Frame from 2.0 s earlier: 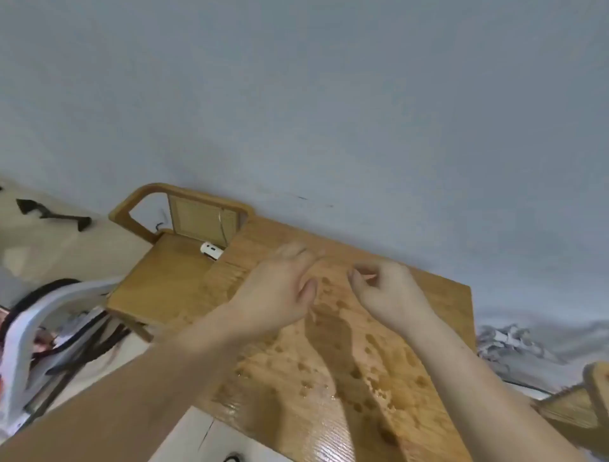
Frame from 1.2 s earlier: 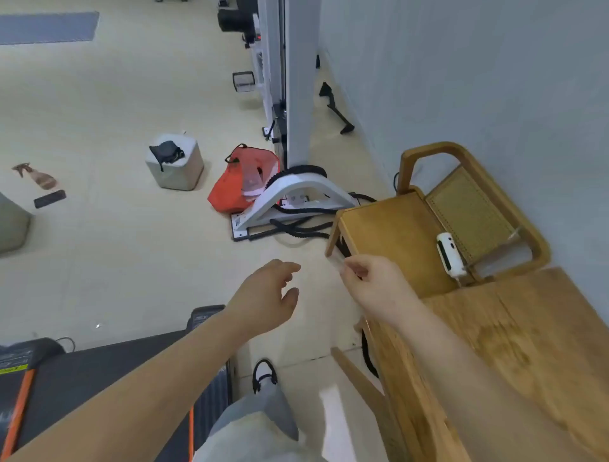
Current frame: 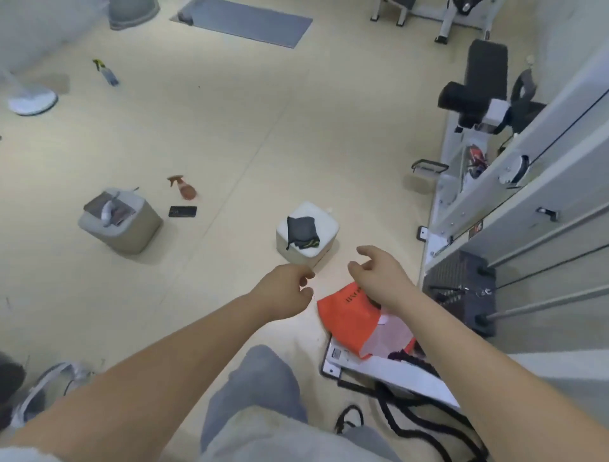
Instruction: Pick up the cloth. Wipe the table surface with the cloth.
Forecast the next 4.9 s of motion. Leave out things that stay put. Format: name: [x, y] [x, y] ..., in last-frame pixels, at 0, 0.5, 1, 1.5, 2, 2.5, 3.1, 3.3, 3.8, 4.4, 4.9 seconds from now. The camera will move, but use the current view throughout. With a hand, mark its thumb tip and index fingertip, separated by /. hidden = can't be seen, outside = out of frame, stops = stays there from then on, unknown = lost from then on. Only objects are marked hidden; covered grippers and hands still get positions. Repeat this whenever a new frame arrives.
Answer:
dark gray and green cloth: [303, 232] [303, 232] [306, 233] [321, 232] [386, 272] outside outside outside hidden hidden outside
left hand: [308, 287]/[310, 274] [290, 195]/[293, 196] [302, 219]/[304, 212] [320, 221]/[316, 218] [422, 221]/[399, 234] outside unknown
right hand: [352, 261]/[356, 246] [325, 187]/[338, 186] [320, 223]/[317, 225] [333, 227]/[331, 229] [439, 232]/[412, 217] outside unknown

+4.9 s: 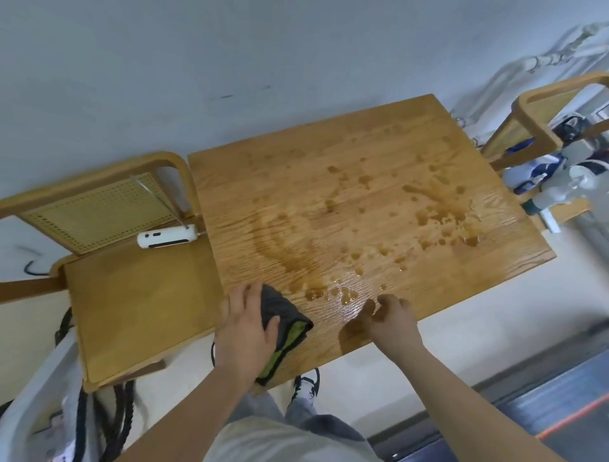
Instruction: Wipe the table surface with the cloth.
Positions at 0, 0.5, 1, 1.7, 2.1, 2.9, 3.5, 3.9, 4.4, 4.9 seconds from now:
dark gray and green cloth: [279, 327] [265, 300] [306, 303] [315, 277] [345, 260] [397, 264] [348, 279] [326, 286] [295, 287] [284, 307]
left hand: [277, 318]/[261, 286] [272, 321]/[269, 302] [319, 333]/[322, 303] [327, 302]/[331, 275] [355, 280]/[365, 256] [397, 280]/[414, 264] [343, 298]/[356, 283] [322, 307]/[334, 287] [302, 309]/[305, 284] [295, 340]/[299, 312]
right hand: [365, 309]/[377, 302] [354, 323]/[388, 292] [358, 323]/[388, 289] [381, 322]/[416, 282] [385, 323]/[415, 282] [383, 325]/[407, 293] [385, 323]/[414, 281] [384, 322]/[417, 281] [380, 327]/[410, 286] [342, 304]/[344, 263]

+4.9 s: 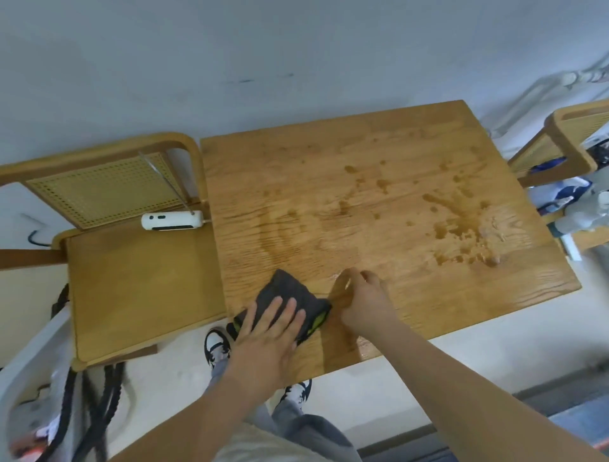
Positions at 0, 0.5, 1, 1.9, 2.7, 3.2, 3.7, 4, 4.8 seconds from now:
dark gray and green cloth: [284, 308] [268, 282] [269, 234] [296, 204] [265, 254] [256, 234] [251, 248] [266, 275] [341, 325]
left hand: [292, 344]/[299, 314] [262, 311]/[280, 291] [254, 248]/[275, 241] [288, 219]/[304, 205] [253, 272]/[274, 257] [250, 250]/[261, 229] [254, 267]/[257, 244] [255, 294]/[268, 271] [325, 339]/[350, 325]
right hand: [346, 311]/[352, 268] [309, 300]/[341, 251] [299, 301]/[340, 248] [304, 301]/[343, 246] [299, 303]/[341, 250] [299, 304]/[339, 250] [300, 306]/[339, 251] [299, 304]/[339, 250] [381, 328]/[368, 306]

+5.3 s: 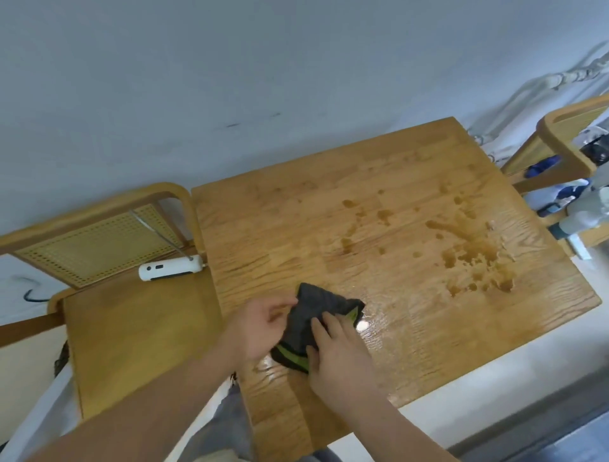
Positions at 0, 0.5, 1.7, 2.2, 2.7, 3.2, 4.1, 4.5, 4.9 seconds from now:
dark gray and green cloth: [316, 324] [281, 231] [281, 180] [257, 200] [279, 222] [363, 241] [376, 195] [351, 203] [310, 236]
left hand: [281, 316]/[299, 303] [236, 246]/[230, 196] [229, 249]/[229, 191] [229, 248]/[228, 192] [224, 251]/[229, 196] [278, 260]/[281, 200] stops
right hand: [312, 348]/[315, 322] [264, 241]/[276, 223] [273, 193]/[277, 175] [239, 219]/[252, 199] [256, 238]/[273, 220] [341, 247]/[359, 239] [354, 200]/[374, 190] [337, 211]/[350, 196] [298, 257]/[305, 233]

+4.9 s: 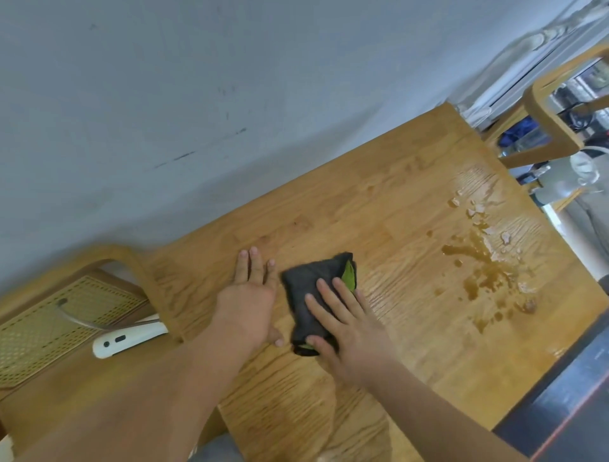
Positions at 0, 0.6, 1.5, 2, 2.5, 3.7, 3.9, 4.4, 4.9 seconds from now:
dark gray and green cloth: [319, 300] [279, 324] [237, 274] [364, 318] [321, 373] [214, 294] [201, 254] [260, 369] [350, 353]
left hand: [285, 337]/[274, 254] [229, 334]/[223, 269] [206, 331]/[182, 269] [207, 336]/[214, 277] [337, 418]/[330, 353] [221, 327]/[212, 284] [216, 281]/[204, 243] [254, 423]/[260, 377] [368, 372]/[346, 339]
right hand: [311, 334]/[312, 295] [253, 356]/[266, 316] [216, 303]/[229, 265] [337, 335]/[361, 304] [373, 396]/[361, 362] [302, 367]/[287, 296] [302, 365]/[287, 297] [296, 367]/[288, 297] [440, 340]/[433, 347]

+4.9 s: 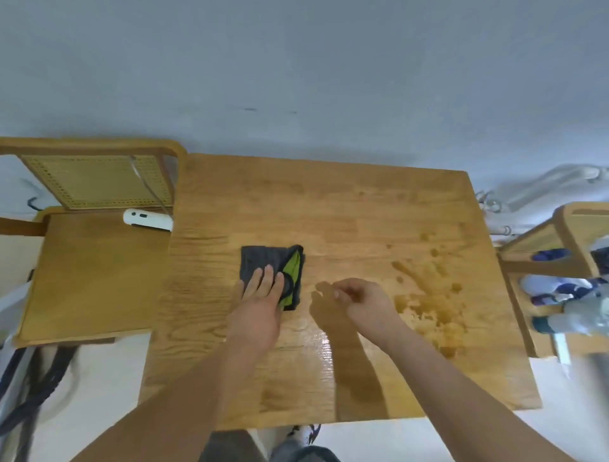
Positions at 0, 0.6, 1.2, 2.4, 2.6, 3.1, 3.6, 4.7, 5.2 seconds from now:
dark gray and green cloth: [272, 275] [336, 333] [369, 332] [414, 335] [457, 368] [468, 359] [474, 319] [358, 251] [395, 249]
left hand: [277, 298]/[275, 265] [328, 367]/[344, 326] [356, 366]/[367, 329] [425, 361]/[426, 326] [433, 384]/[460, 359] [448, 375]/[468, 353] [466, 342]/[483, 314] [373, 273]/[361, 251] [409, 272]/[400, 247]
right hand: [336, 292]/[329, 295] [395, 351]/[393, 338] [478, 368]/[509, 337] [484, 382]/[515, 333] [483, 379]/[514, 331] [527, 385]/[524, 371] [551, 379]/[533, 356] [472, 326]/[486, 275] [473, 326]/[489, 273]

